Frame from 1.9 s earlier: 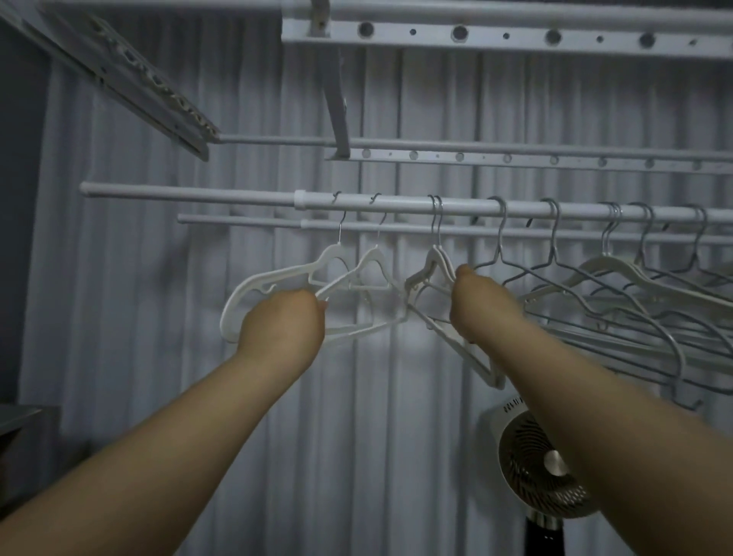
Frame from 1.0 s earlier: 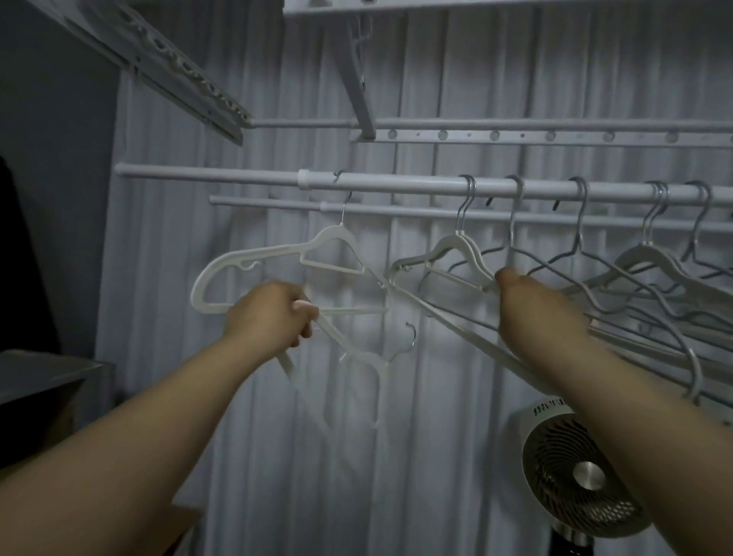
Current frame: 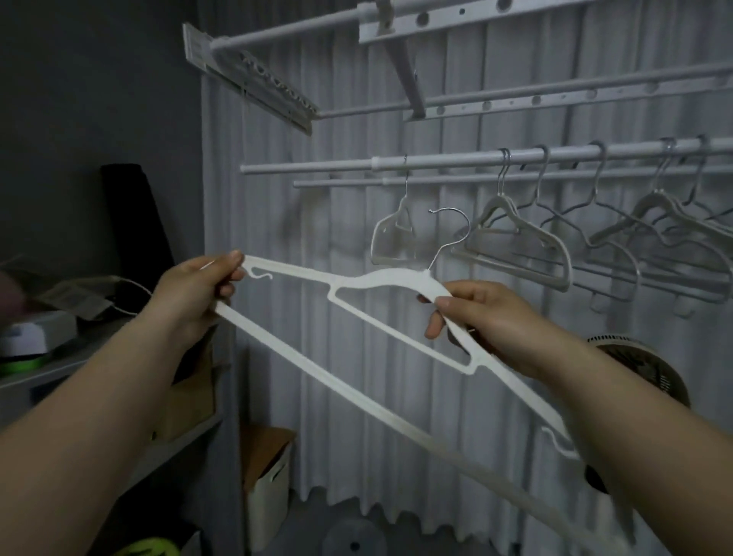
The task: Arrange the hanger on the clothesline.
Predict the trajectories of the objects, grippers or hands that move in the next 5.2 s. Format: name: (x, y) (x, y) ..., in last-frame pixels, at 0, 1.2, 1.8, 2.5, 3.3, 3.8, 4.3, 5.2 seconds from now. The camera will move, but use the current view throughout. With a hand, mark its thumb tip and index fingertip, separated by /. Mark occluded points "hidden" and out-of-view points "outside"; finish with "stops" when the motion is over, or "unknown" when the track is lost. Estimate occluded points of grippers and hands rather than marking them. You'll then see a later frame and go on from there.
white plastic hanger: (395, 344) (399, 254) (411, 245) (445, 236) (438, 247) (444, 236) stops
white plastic hanger: (395, 237) (395, 237) (395, 237) (395, 237) (395, 237) (381, 229) (365, 228) (282, 291)
bunch of white and grey hangers: (515, 243) (515, 243) (504, 238) (522, 236) (522, 243) (513, 243) (470, 239) (470, 239)
left hand: (240, 250)/(243, 263) (389, 261)/(418, 262) (386, 234)/(405, 246) (435, 228)/(438, 235) (447, 235)/(436, 243) (383, 238)/(364, 221) (346, 221)/(346, 227) (247, 245)/(238, 258)
right hand: (433, 302)/(419, 307) (437, 162)/(449, 146) (515, 235)/(514, 228) (554, 255)/(540, 223) (555, 250)/(550, 233) (543, 245)/(548, 230) (444, 231)/(464, 214) (361, 237)/(368, 242)

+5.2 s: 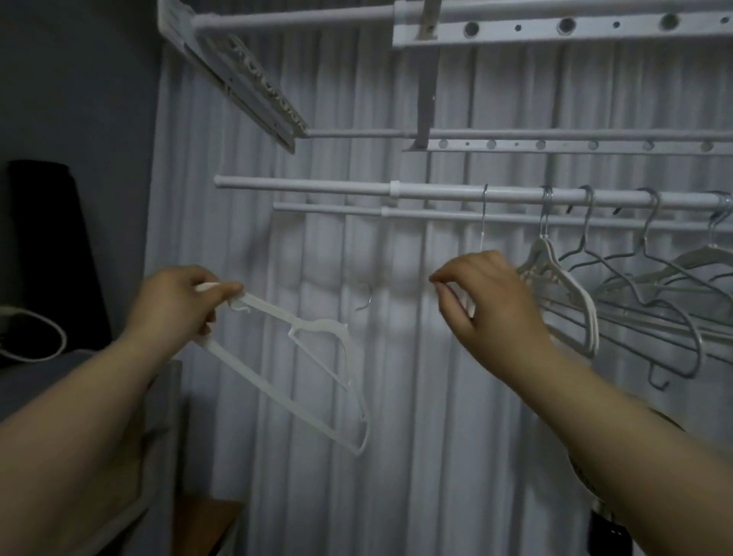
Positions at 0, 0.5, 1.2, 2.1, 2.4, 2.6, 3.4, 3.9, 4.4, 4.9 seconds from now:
white plastic hanger: (485, 281) (485, 281) (485, 281) (471, 302) (493, 294) (502, 298) (546, 292) (539, 295) (611, 307) (707, 317)
white plastic hanger: (300, 358) (286, 368) (375, 341) (432, 260) (447, 259) (458, 271) (495, 291) (491, 295) (590, 309) (686, 319)
bunch of white and grey hangers: (555, 296) (555, 296) (555, 296) (555, 296) (555, 296) (555, 296) (588, 302) (603, 300) (647, 306) outside
left hand: (240, 283)/(227, 303) (110, 237)/(104, 284) (407, 302)/(397, 318) (411, 270)/(416, 271) (429, 269)/(430, 273) (436, 275)/(440, 286) (510, 238)/(467, 240) (486, 230)/(463, 227) (560, 225)/(551, 232) (645, 236)/(637, 247)
right hand: (435, 285)/(432, 290) (353, 313)/(347, 298) (393, 264)/(393, 271) (462, 271)/(458, 252) (511, 287)/(494, 264) (524, 292)/(505, 273) (584, 270)/(569, 247) (722, 291)/(732, 253) outside outside

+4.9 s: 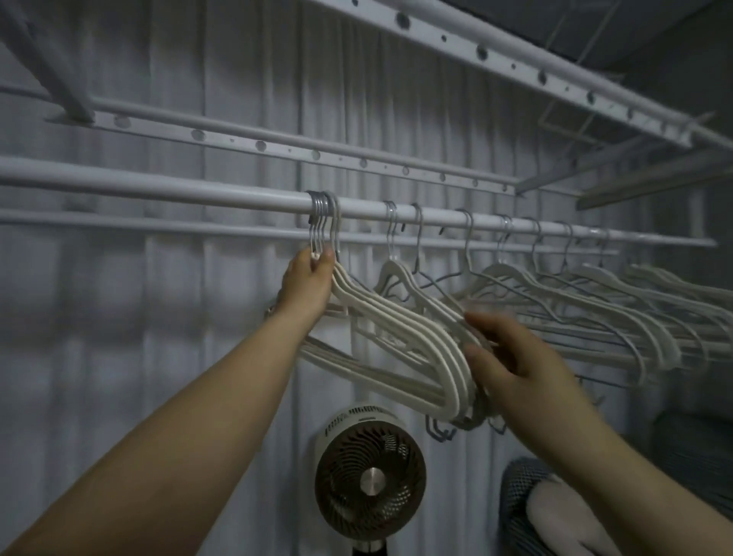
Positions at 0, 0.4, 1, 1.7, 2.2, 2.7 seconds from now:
white plastic hanger: (384, 338) (467, 330) (606, 316) (665, 310) (681, 310) (694, 309)
white plastic hanger: (369, 342) (454, 332) (596, 319) (659, 312) (669, 312) (675, 312)
bunch of white and grey hangers: (410, 338) (507, 331) (649, 313) (696, 305) (719, 305) outside
left hand: (325, 245)/(328, 259) (414, 251)/(409, 259) (551, 258)/(533, 257) (615, 259)/(597, 256) (617, 257)/(601, 263) (637, 257)/(606, 259)
right hand: (459, 336)/(450, 300) (508, 356)/(537, 318) (676, 333)/(674, 307) (731, 323)/outside outside outside

